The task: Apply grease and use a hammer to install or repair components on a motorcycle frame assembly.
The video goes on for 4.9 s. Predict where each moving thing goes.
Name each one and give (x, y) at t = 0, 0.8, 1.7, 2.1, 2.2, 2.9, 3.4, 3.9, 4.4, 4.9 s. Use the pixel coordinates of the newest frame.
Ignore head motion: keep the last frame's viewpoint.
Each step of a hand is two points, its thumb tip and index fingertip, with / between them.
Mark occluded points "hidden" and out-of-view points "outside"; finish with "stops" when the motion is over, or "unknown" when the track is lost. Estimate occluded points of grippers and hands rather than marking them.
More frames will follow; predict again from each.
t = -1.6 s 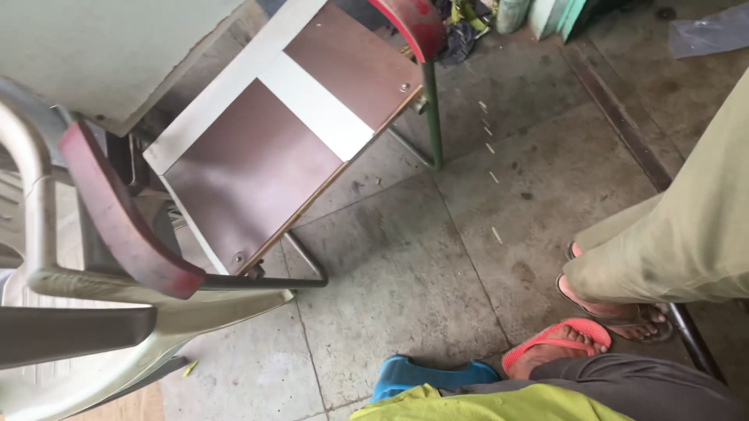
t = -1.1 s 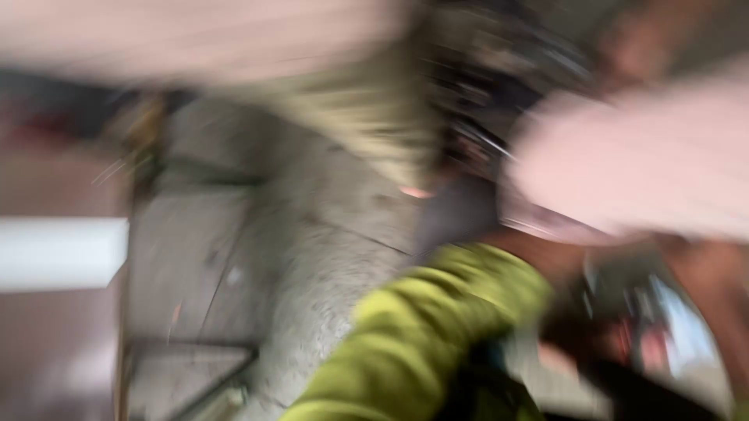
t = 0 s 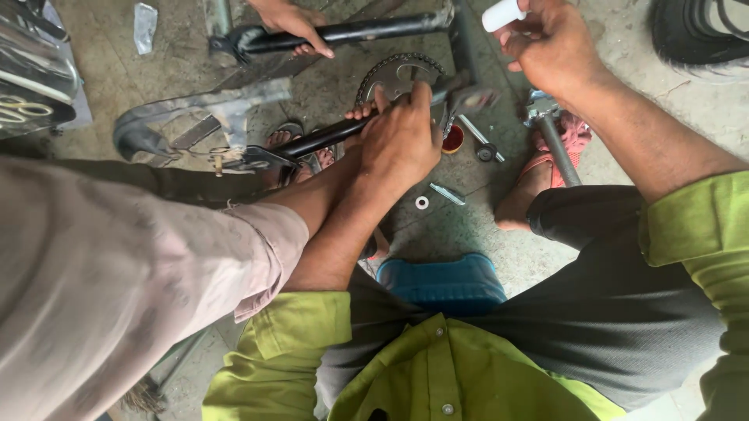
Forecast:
black metal motorcycle swingarm: (345, 82) (345, 71) (356, 88) (359, 88) (360, 87) (352, 89) (351, 87) (392, 84) (387, 87) (386, 89)
white plastic bushing: (502, 15) (508, 42) (484, 80) (486, 78) (486, 77) (484, 74) (487, 75) (495, 71) (484, 76) (482, 78)
steel hammer: (552, 140) (552, 140) (552, 140) (552, 140) (552, 140) (552, 140) (583, 85) (563, 133) (516, 117) (516, 123)
left hand: (431, 124)/(420, 95) (446, 111)/(430, 64) (475, 102)/(470, 66) (496, 94)/(470, 58) (500, 95)/(473, 60) (497, 90)/(478, 66) (495, 89)/(481, 62) (497, 89)/(480, 57) (491, 90)/(474, 59) (489, 91)/(473, 61)
right hand: (508, 39)/(505, 17) (518, 49)/(525, 42) (487, 91)/(475, 67) (485, 93)/(475, 67) (487, 96)/(483, 69) (596, 102)/(583, 89) (563, 141)/(586, 107) (680, 72)/(686, 67) (516, 125)/(531, 106) (513, 129)/(531, 103)

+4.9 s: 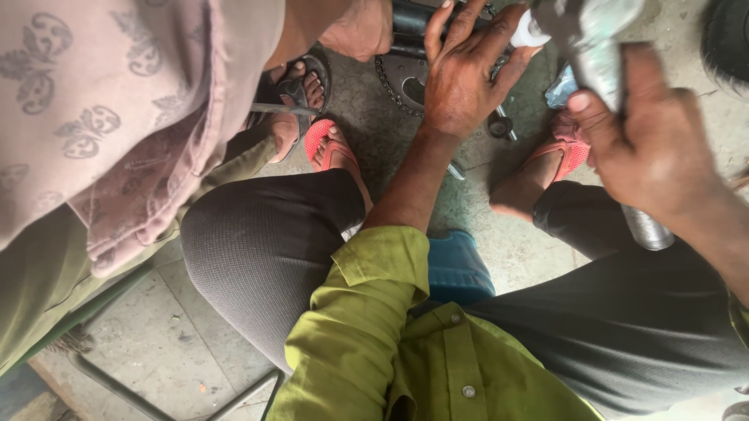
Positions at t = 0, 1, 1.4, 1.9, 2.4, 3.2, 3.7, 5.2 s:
white plastic bushing: (528, 30) (512, 39) (508, 39) (514, 38) (515, 38) (524, 40) stops
steel hammer: (604, 88) (602, 110) (593, 100) (599, 94) (613, 91) (654, 86) (656, 82) (688, 88)
left hand: (533, 49)/(523, 6) (532, 46)/(514, 1) (537, 54)/outside (546, 48)/(515, 1) (562, 51)/outside (547, 45)/(515, 10) (542, 48)/(512, 7) (537, 47)/(513, 14)
right hand: (569, 101)/(595, 70) (558, 99)/(579, 76) (555, 104)/(580, 78) (554, 103)/(569, 97) (563, 100)/(588, 76) (575, 97)/(600, 74) (567, 96)/(592, 64) (573, 91)/(591, 86)

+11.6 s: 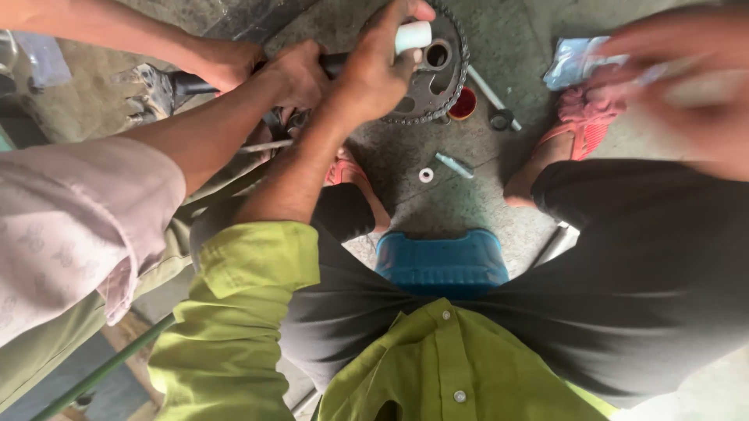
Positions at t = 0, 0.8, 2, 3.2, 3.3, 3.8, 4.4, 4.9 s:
black metal motorcycle swingarm: (322, 68) (272, 67) (280, 66) (268, 77) (270, 78) (281, 79) stops
white plastic bushing: (413, 36) outside outside hidden hidden hidden (405, 6) (405, 15)
left hand: (418, 45)/(428, 11) outside outside (410, 60)/(390, 18) (409, 60)/(396, 15) (419, 57)/(413, 7) (409, 31)/outside (414, 34)/outside

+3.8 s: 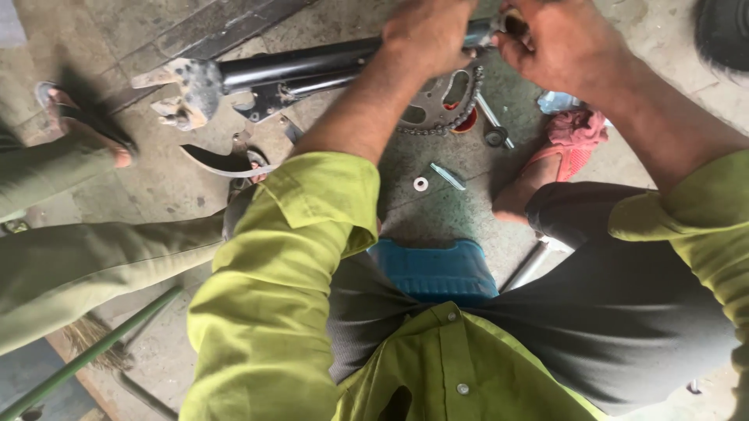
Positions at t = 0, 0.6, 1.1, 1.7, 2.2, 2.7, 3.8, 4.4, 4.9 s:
black metal motorcycle swingarm: (328, 63) (331, 59) (332, 59) (320, 58) (319, 65) (314, 71) stops
white plastic bushing: hidden (467, 7) (472, 14) outside outside (490, 9) (478, 22) (482, 7) (491, 6)
left hand: (469, 59)/(469, 10) (467, 32)/outside (476, 35)/outside (488, 26)/outside (498, 25)/outside (493, 36)/outside (473, 37)/outside (476, 35)/outside (476, 29)/outside
right hand: (496, 42)/(508, 23) (498, 47)/(510, 12) (497, 47)/(507, 7) (506, 41)/outside (489, 36)/(486, 10) (479, 48)/(480, 22) (466, 54)/(475, 42) (467, 48)/(476, 30) (471, 41)/(475, 26)

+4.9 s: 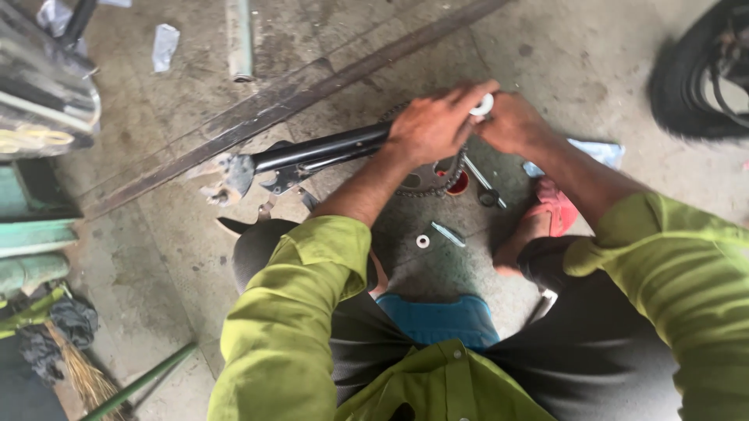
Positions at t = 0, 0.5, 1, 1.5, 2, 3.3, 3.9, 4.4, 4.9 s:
white plastic bushing: (482, 104) (481, 106) (479, 105) (477, 106) (457, 96) (447, 84) stops
left hand: (472, 119)/(491, 79) (478, 122)/(495, 81) (477, 122)/(496, 84) (477, 122)/(490, 88) (458, 109)/(464, 83) (452, 95)/(431, 76) stops
right hand: (469, 125)/(472, 114) (472, 132)/(476, 118) (474, 133)/(477, 114) (470, 136)/(478, 116) (458, 139)/(474, 117) (495, 124)/(481, 106) (500, 142)/(480, 123) (496, 139)/(471, 118) (498, 127)/(479, 118)

